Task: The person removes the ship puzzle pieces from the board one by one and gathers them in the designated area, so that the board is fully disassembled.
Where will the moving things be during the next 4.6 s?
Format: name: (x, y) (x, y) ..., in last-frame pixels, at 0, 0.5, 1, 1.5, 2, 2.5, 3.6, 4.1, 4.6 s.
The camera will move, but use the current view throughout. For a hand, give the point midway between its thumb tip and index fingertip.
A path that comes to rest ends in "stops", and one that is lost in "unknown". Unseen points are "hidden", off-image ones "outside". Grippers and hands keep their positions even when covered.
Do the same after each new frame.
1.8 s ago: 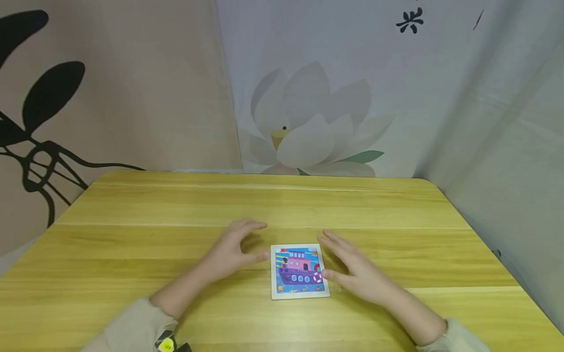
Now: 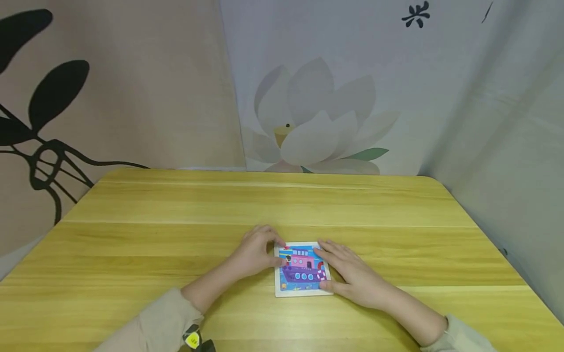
blue striped corner puzzle piece with red mark and small figure: (285, 254) (286, 254) (286, 253) (286, 253) (284, 248) (268, 240) (227, 234) (212, 233) (209, 235)
left hand: (281, 256) (281, 255) (282, 255) (282, 253) (277, 246) (263, 234) (224, 227) (208, 227) (206, 230)

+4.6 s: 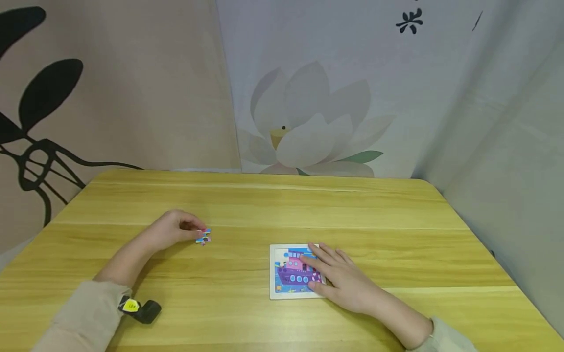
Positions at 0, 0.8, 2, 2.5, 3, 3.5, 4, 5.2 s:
blue edge puzzle piece with ship cabin windows: (295, 254) (295, 254) (295, 254) (295, 254) (295, 254) (296, 255) (296, 254) (291, 241)
left hand: (200, 232) (201, 230) (255, 243) (272, 253) (281, 256) (281, 256) (281, 255) (276, 245)

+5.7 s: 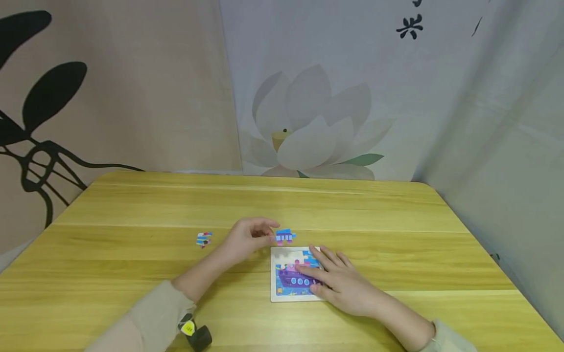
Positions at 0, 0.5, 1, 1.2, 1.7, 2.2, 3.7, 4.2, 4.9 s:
blue edge puzzle piece with ship cabin windows: (284, 237) (264, 232) (239, 230) (235, 234) (230, 236) (230, 237) hidden hidden (227, 238)
left hand: (272, 235) (254, 229) (230, 227) (226, 229) (221, 233) (221, 237) (237, 233) (266, 239) (294, 253)

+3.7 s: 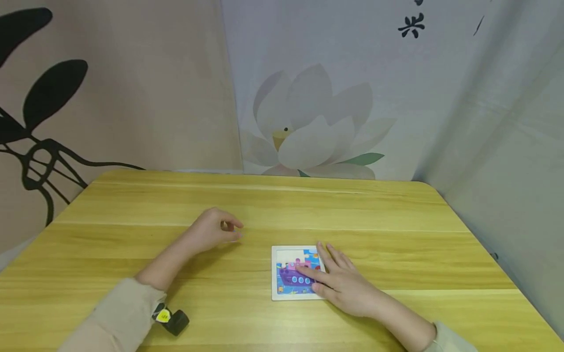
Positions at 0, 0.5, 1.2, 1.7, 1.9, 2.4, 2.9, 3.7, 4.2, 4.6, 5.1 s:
left hand: (238, 232) (267, 237) (295, 252) (300, 256) (300, 258) (301, 260) (300, 260) (301, 261) (301, 261) (304, 258) (305, 258)

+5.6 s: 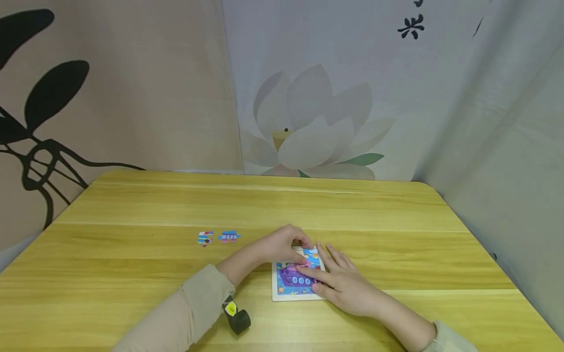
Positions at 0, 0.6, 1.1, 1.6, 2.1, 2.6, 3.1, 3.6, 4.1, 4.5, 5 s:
blue corner puzzle piece with sky and clouds: (311, 255) (311, 253) (309, 247) (297, 245) (271, 237) (257, 236) (253, 236) stops
left hand: (305, 257) (306, 251) (302, 242) (291, 238) (266, 231) (253, 231) (249, 233) (248, 235) (248, 232) (260, 231) (275, 252)

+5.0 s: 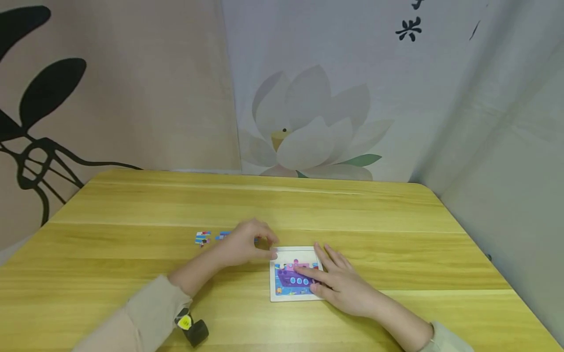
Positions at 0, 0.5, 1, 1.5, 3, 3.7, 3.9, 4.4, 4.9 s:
purple and blue puzzle piece with ship bow: (283, 272) (283, 272) (284, 271) (284, 270) (280, 266) (251, 270) (241, 268) (217, 263) (199, 255)
left hand: (273, 252) (276, 270) (275, 272) (274, 271) (270, 263) (241, 267) (232, 267) (209, 260) (191, 252)

